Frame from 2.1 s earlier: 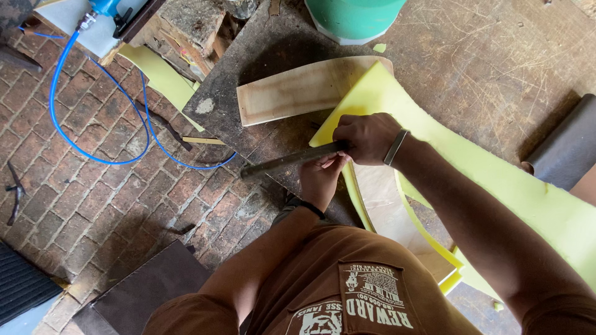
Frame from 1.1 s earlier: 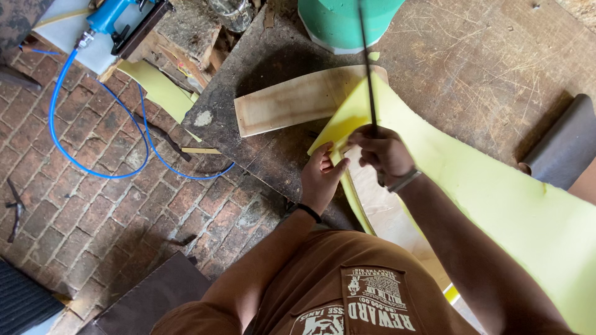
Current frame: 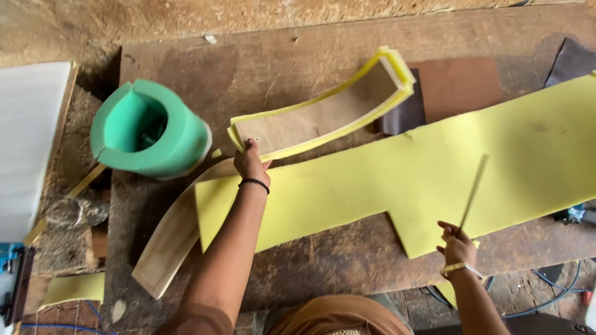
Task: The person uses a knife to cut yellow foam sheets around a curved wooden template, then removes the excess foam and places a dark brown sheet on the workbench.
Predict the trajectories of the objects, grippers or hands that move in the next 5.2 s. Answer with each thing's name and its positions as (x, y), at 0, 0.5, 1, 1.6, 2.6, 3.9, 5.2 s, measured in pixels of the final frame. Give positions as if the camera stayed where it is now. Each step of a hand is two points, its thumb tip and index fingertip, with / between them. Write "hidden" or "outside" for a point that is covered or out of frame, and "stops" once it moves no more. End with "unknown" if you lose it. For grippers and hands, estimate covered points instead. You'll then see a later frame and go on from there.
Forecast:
long knife blade: (472, 197) (500, 207) hidden hidden (260, 183) stops
curved plywood panel with foam backing: (321, 119) (307, 113) stops
curved plywood template: (175, 228) (175, 228) (175, 228) (175, 228) (182, 173) (285, 249) (282, 247)
large yellow foam sheet: (428, 177) (413, 187) (380, 195) (328, 252) (328, 252) (386, 219) (396, 224)
left hand: (252, 141)/(250, 141) (243, 189)/(214, 177) (193, 256)/(197, 261) (178, 239)/(137, 218) (157, 239)/(116, 177) (195, 290)/(196, 287) (199, 287)/(198, 285)
right hand: (449, 232)/(443, 228) (460, 233)/(455, 227) (466, 238)/(463, 235) (331, 199)/(335, 194) (174, 263)/(171, 213) (254, 276)/(246, 258) (247, 276)/(242, 255)

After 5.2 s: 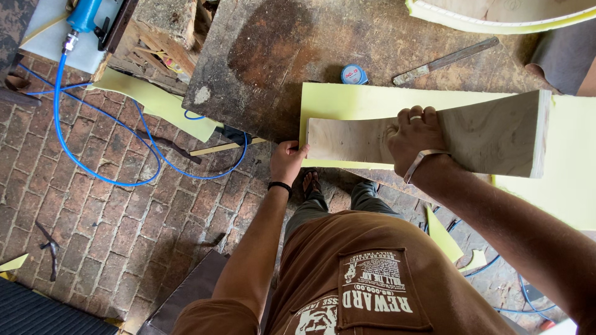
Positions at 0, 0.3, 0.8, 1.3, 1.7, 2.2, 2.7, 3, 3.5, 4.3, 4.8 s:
curved plywood template: (428, 140) (431, 141) (430, 145) (432, 143) (438, 142) (430, 139) (429, 137) (427, 139) (411, 146) (376, 152) (359, 154)
large yellow foam sheet: (559, 167) (565, 173) (564, 180) (566, 182) (570, 188) (565, 180) (560, 176) (554, 173) (523, 156) (524, 169) (495, 168)
left hand: (306, 145)/(297, 145) (299, 145)/(298, 144) (297, 146)/(297, 148) (299, 147)/(297, 148) (298, 146)/(297, 149) (297, 147)/(296, 148) (298, 147)/(297, 149) (303, 140)/(292, 134) (310, 147)/(295, 122) (317, 155)/(304, 126) (300, 155)/(287, 130)
right hand: (403, 146)/(400, 126) (407, 148)/(399, 128) (409, 150)/(398, 129) (408, 149)/(398, 130) (416, 148)/(405, 130) (407, 147)/(399, 128) (404, 147)/(395, 127) (404, 145)/(393, 132) (402, 155)/(379, 131) (478, 171)/(486, 160) (452, 177)/(467, 149)

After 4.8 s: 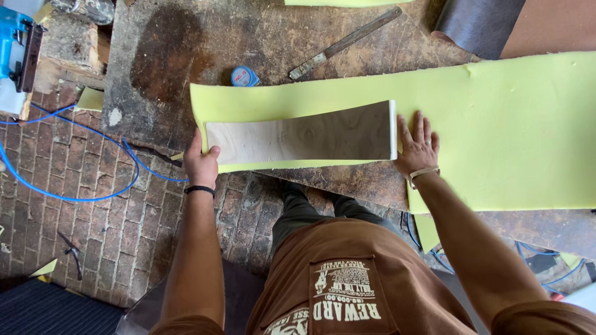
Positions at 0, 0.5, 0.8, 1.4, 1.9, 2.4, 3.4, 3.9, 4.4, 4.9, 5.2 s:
long knife blade: (346, 43) (346, 43) (346, 43) (346, 43) (346, 43) (346, 43) (398, 82) (384, 118) (382, 100) (383, 144) (395, 191)
curved plywood template: (303, 138) (309, 143) (309, 137) (311, 140) (310, 139) (306, 134) (280, 148) (276, 144) (278, 140) (277, 143) (281, 137)
large yellow foam sheet: (456, 130) (455, 130) (450, 126) (450, 126) (451, 135) (452, 126) (507, 130) stops
left hand: (218, 150)/(201, 129) (223, 156)/(202, 135) (227, 153)/(203, 130) (231, 154)/(206, 130) (231, 155)/(207, 128) (246, 148)/(202, 124) (352, 157)/(360, 130) (372, 137)/(374, 110) (373, 139)/(376, 111) (377, 139)/(376, 109) (380, 139)/(379, 107)
right hand: (389, 150)/(402, 115) (400, 136)/(403, 114) (402, 133)/(404, 115) (394, 135)/(412, 113) (390, 137)/(409, 116) (385, 121)/(391, 105) (368, 149)/(387, 125) (386, 172)/(388, 148) (382, 155)/(385, 135) (383, 191)/(388, 172) (402, 233)/(405, 210)

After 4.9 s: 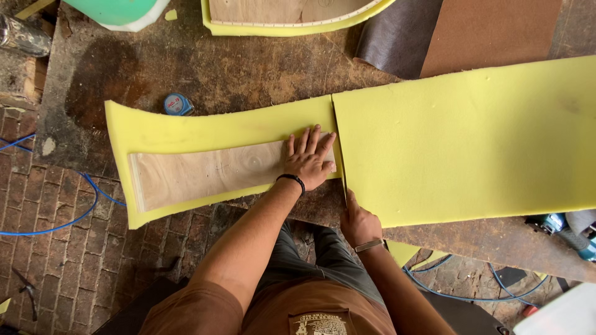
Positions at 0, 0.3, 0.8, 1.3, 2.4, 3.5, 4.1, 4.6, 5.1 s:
long knife blade: (342, 167) (358, 214) (344, 159) (294, 153) (328, 191) (245, 83) (241, 88) (262, 113) (250, 112)
curved plywood template: (233, 169) (236, 164) (233, 130) (246, 143) (246, 141) (256, 151) (253, 149) (257, 150) (251, 155)
yellow foam backing piece: hidden (230, 135) (250, 113) (260, 123) (264, 128) (271, 130) (265, 128) (267, 129) (260, 135)
left hand: (333, 164)/(332, 134) (336, 164)/(334, 132) (310, 194)/(323, 176) (305, 199)/(264, 147) (304, 199)/(267, 144) (220, 62)/(211, 60) (208, 61)/(204, 54) (212, 60)/(204, 60) (221, 68)/(205, 50)
right hand: (346, 215)/(351, 196) (368, 258)/(370, 234) (366, 205)/(362, 190) (329, 197)/(317, 178) (361, 238)/(355, 220) (280, 139)/(273, 117) (279, 134)/(268, 113) (289, 140)/(278, 122) (275, 133)/(261, 117)

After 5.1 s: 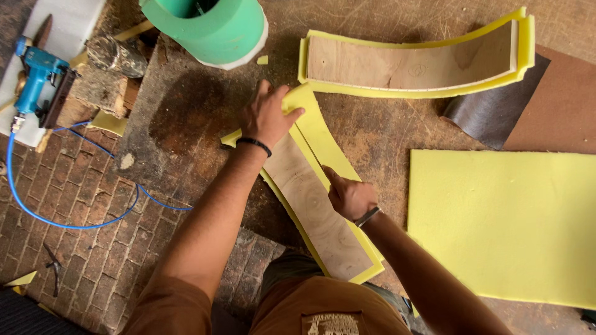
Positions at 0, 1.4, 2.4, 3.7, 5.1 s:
long knife blade: (315, 156) (329, 176) (364, 156) (353, 126) (353, 126)
curved plywood template: (309, 200) (311, 203) (311, 189) (307, 177) (323, 167)
yellow foam backing piece: (321, 181) (327, 186) (325, 173) (298, 195) (330, 154)
left hand: (296, 111)/(282, 91) (288, 99)/(278, 93) (257, 110)/(255, 103) (251, 111)/(246, 110) (242, 99)/(248, 101)
right hand: (336, 182)/(324, 163) (356, 211)/(348, 193) (374, 185)/(379, 168) (254, 104)/(251, 104) (264, 109)/(262, 109)

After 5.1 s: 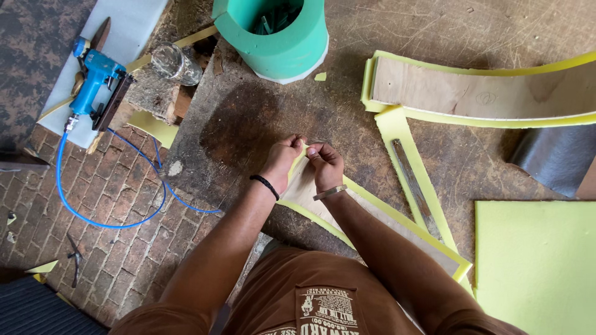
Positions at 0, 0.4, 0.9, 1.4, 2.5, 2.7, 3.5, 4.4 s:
curved plywood template: (372, 219) (351, 224) (363, 244) (367, 249) (363, 255) (355, 257) (365, 220) (409, 240)
yellow foam backing piece: (382, 207) (344, 236) (351, 260) (353, 264) (338, 266) (336, 267) (360, 236) (416, 263)
left hand: (296, 139)/(302, 141) (265, 152)/(264, 136) (283, 201)/(277, 194) (280, 191)/(279, 190) (284, 194)/(283, 191) (285, 191)/(282, 191) (283, 190)/(273, 168) (472, 164)/(483, 152)
right hand: (314, 149)/(312, 148) (312, 144)/(309, 137) (288, 198)/(284, 190) (290, 191)/(285, 191) (278, 185)/(280, 184) (274, 171)/(276, 175) (484, 247)/(504, 248) (483, 186)/(500, 163)

